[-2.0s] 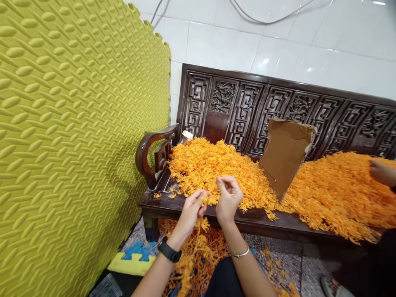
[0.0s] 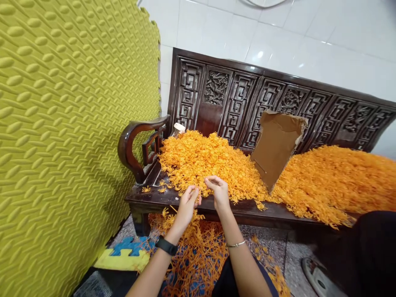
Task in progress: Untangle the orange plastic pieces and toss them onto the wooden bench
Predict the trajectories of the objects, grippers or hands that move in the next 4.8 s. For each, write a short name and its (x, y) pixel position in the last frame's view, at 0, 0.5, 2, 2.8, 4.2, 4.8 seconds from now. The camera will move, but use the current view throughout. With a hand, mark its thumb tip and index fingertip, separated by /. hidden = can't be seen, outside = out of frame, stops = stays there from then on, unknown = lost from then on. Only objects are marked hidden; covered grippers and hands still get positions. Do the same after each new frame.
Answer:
tangled orange plastic sprig: (191, 216) (174, 219) (175, 215) (182, 211) (183, 227) (178, 213)
left hand: (202, 188)/(200, 194) (185, 196)/(183, 203) (177, 190)/(182, 195) (191, 195)/(189, 194) (187, 196)/(194, 202) (181, 192)/(180, 191)
right hand: (203, 178)/(205, 180) (269, 177)/(287, 166) unknown

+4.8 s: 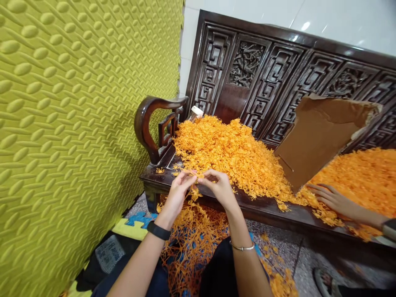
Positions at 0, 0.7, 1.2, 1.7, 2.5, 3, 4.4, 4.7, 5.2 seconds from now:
tangled orange plastic sprig: (192, 198) (194, 212) (180, 193) (180, 194) (197, 210) (191, 213) (183, 212) (195, 209) (199, 235)
left hand: (197, 177)/(195, 176) (206, 186)/(204, 192) (186, 174)/(185, 174) (181, 171)/(181, 172) (205, 179)/(200, 183) (196, 189)/(197, 184) (192, 175)/(190, 177) (195, 179)/(196, 182) (200, 176)/(198, 179)

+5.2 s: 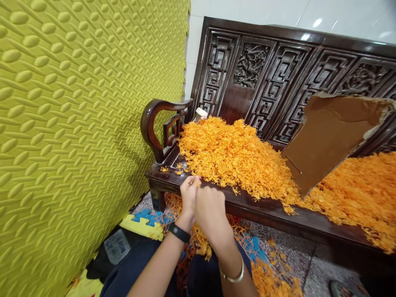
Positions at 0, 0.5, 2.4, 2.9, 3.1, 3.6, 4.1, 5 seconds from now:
tangled orange plastic sprig: (198, 231) (188, 206) (191, 202) (195, 215) (200, 210) (221, 210) (216, 213) (176, 208)
left hand: (201, 174)/(199, 177) (192, 168)/(192, 167) (185, 173)/(188, 175) (201, 185)/(203, 196) (205, 187)/(208, 195) (234, 199)/(241, 207) (239, 205)/(249, 217) (168, 176)/(175, 189)
right hand: (196, 197)/(194, 200) (249, 177)/(262, 152) unknown

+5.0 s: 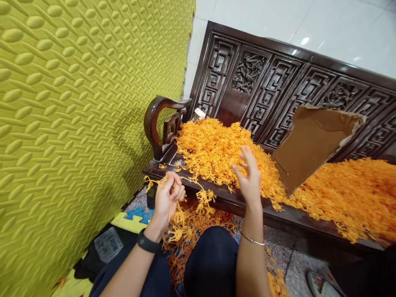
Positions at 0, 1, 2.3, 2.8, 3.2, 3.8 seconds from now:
tangled orange plastic sprig: (181, 202) (188, 203) (177, 201) (198, 207) (174, 201) (166, 194)
left hand: (174, 172)/(180, 185) (191, 180)/(187, 201) (169, 184)/(166, 210) (201, 200)/(187, 223) (169, 187)/(163, 212) (156, 176)/(154, 200)
right hand: (239, 164)/(240, 153) (232, 170)/(231, 171) (223, 182)/(221, 183) (264, 168)/(262, 169) (379, 219)/(388, 205) (207, 186)/(200, 183)

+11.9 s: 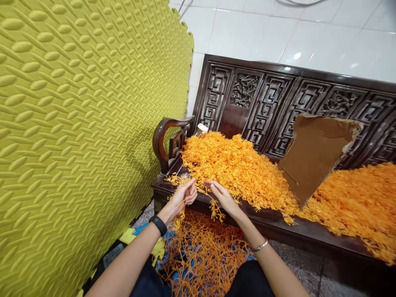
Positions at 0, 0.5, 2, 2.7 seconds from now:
tangled orange plastic sprig: (192, 191) (191, 194) (217, 218) (211, 216)
left hand: (195, 179)/(190, 193) (208, 201)/(200, 212) (220, 244)/(238, 223) (213, 212)/(212, 217)
right hand: (210, 186)/(203, 184) (205, 195)/(201, 185) (221, 190)/(220, 187) (217, 203)/(216, 202)

